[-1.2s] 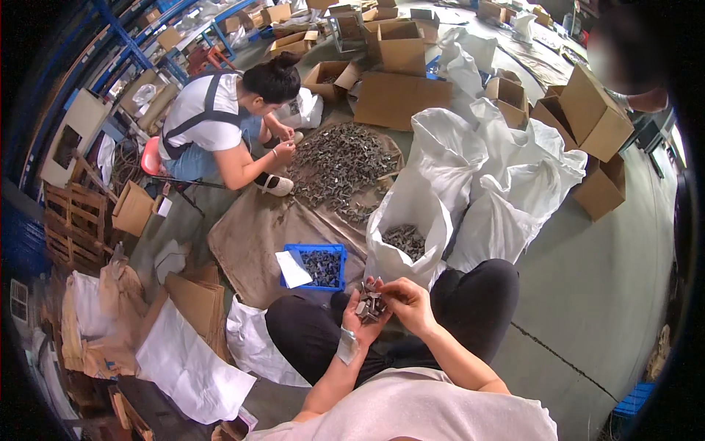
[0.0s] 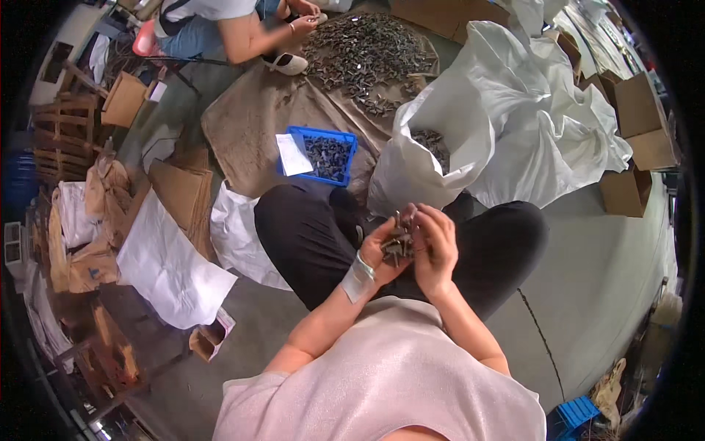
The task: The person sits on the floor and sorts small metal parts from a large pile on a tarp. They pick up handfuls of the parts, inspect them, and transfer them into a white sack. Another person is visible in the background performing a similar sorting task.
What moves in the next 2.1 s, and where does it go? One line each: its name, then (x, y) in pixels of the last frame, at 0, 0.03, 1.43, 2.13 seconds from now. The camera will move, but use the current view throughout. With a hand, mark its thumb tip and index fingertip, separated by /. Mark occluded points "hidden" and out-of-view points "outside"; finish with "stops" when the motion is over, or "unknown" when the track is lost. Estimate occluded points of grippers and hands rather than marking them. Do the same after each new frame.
handful of small metal parts: (398, 245) (401, 247) (368, 209) (365, 205)
left hand: (387, 218)/(408, 205) (391, 224)/(412, 213) (356, 198)/(376, 190) (342, 186)/(363, 170)
right hand: (412, 236)/(414, 213) (422, 233)/(423, 214) (371, 183)/(370, 180) (415, 220)/(416, 212)

